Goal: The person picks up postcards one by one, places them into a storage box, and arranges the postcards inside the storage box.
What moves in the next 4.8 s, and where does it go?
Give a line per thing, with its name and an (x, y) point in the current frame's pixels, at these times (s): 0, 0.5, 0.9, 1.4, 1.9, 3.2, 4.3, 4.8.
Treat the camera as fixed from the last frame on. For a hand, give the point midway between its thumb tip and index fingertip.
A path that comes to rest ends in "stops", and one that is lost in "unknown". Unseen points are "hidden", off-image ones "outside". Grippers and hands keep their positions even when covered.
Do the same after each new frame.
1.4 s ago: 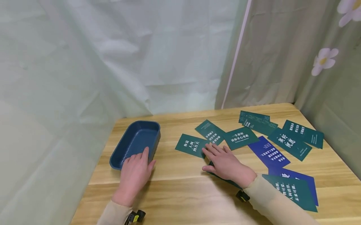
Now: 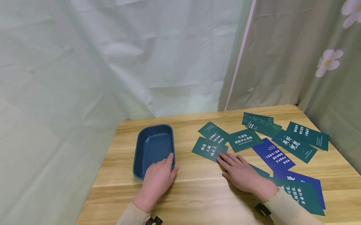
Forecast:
blue plastic storage box: (155, 151) (167, 151) (177, 152) (185, 155) (187, 157) (186, 150) (184, 150) (183, 150)
green postcard reading 你是人间四月天: (210, 150) (218, 151) (224, 153) stops
green postcard reading 一生很短: (253, 174) (258, 178) (255, 180) (255, 183) (255, 184) (253, 186) stops
left hand: (169, 162) (183, 164) (193, 166) (202, 173) (184, 153) (162, 142) (173, 178) (171, 176)
right hand: (214, 167) (221, 170) (225, 174) (226, 175) (226, 175) (219, 162) (221, 157) (222, 156)

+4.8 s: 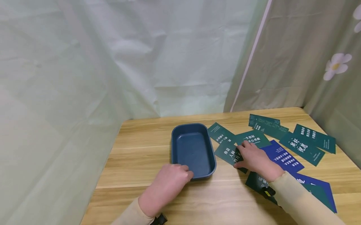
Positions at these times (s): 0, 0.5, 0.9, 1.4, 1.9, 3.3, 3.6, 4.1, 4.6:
green postcard reading 你是人间四月天: (232, 155) (233, 156) (232, 157) (231, 161) (237, 158) (197, 142) (191, 149) (187, 156) (189, 158)
right hand: (230, 158) (229, 158) (227, 158) (225, 153) (231, 145) (198, 128) (191, 136) (187, 144) (187, 147)

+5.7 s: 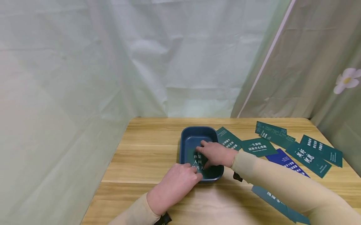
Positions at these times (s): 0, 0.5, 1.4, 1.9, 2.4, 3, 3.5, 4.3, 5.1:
green postcard reading 微风徐来: (229, 138) (229, 138) (229, 138) (230, 138) (234, 140) (236, 145) (235, 147) (235, 150) (236, 154)
left hand: (191, 180) (191, 180) (189, 179) (188, 179) (185, 176) stops
right hand: (193, 161) (192, 160) (202, 137) (218, 139) (220, 149) (222, 156) (222, 158) (220, 160) (221, 162)

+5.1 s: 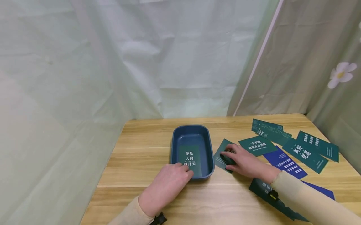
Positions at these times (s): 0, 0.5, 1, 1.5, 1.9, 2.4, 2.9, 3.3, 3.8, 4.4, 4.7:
green postcard reading 微风徐来: (229, 156) (229, 160) (231, 163) (229, 164) (229, 166) (232, 162) (231, 161) (232, 161) (232, 159) (236, 154) (238, 150)
right hand: (218, 162) (227, 165) (225, 154) (216, 157) (211, 156) (216, 158) (221, 157) (221, 157) (218, 154) (223, 141) (225, 136)

